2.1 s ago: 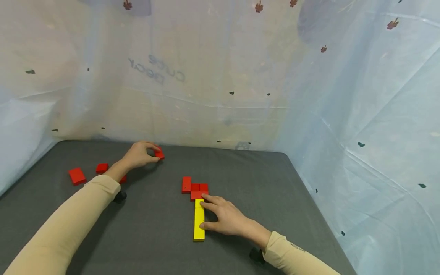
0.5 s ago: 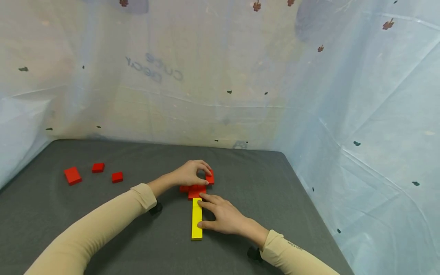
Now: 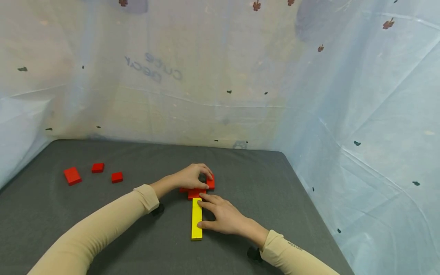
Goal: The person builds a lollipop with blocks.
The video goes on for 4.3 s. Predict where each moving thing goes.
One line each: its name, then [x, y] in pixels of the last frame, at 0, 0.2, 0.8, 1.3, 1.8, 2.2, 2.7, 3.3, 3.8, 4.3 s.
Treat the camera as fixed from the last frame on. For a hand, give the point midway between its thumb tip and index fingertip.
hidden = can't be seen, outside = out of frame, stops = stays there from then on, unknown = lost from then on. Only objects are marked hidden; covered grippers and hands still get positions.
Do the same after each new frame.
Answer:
left hand: [207, 185] [207, 186] [209, 182] [209, 183] [201, 174] [177, 162] [140, 163] [115, 175] [112, 179] [117, 178]

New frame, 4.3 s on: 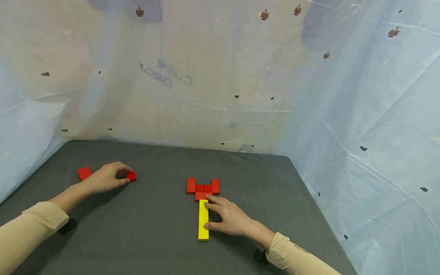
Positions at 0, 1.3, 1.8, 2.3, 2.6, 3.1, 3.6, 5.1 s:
small red square block: [131, 176] [187, 168] [200, 173] [201, 177] [201, 180] stops
left hand: [128, 178] [184, 170] [196, 174] [198, 178] [198, 180] [200, 180] [199, 180] [163, 161]

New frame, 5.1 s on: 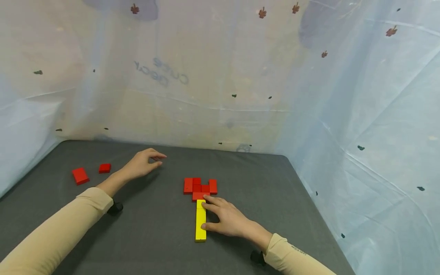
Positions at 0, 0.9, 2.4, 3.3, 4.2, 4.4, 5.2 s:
small red square block: [104, 168] [104, 168] [123, 163] [167, 161] [198, 175] [201, 176] [206, 178]
left hand: [160, 161] [108, 163] [121, 163] [163, 162] [195, 177] [198, 178] [203, 179]

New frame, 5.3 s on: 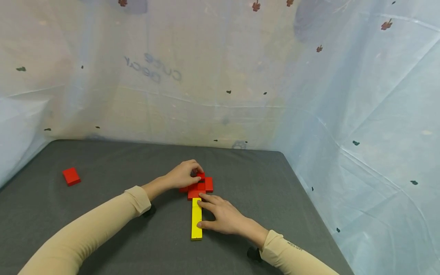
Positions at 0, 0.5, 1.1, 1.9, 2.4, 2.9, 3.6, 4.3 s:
left hand: [198, 178] [198, 181] [199, 180] [203, 182] [194, 173] [161, 161] [97, 161] [63, 172]

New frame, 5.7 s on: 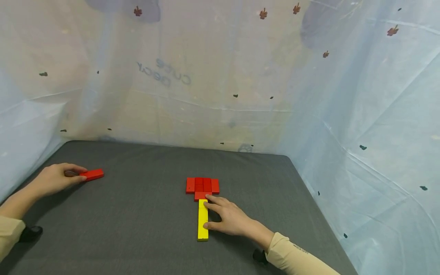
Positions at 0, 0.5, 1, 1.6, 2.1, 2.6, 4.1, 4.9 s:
red rectangular block: [93, 175] [109, 166] [140, 160] [172, 156] [192, 161] [201, 166] [204, 174] hidden
left hand: [79, 174] [99, 167] [132, 161] [164, 157] [183, 162] [193, 167] [198, 172] unknown

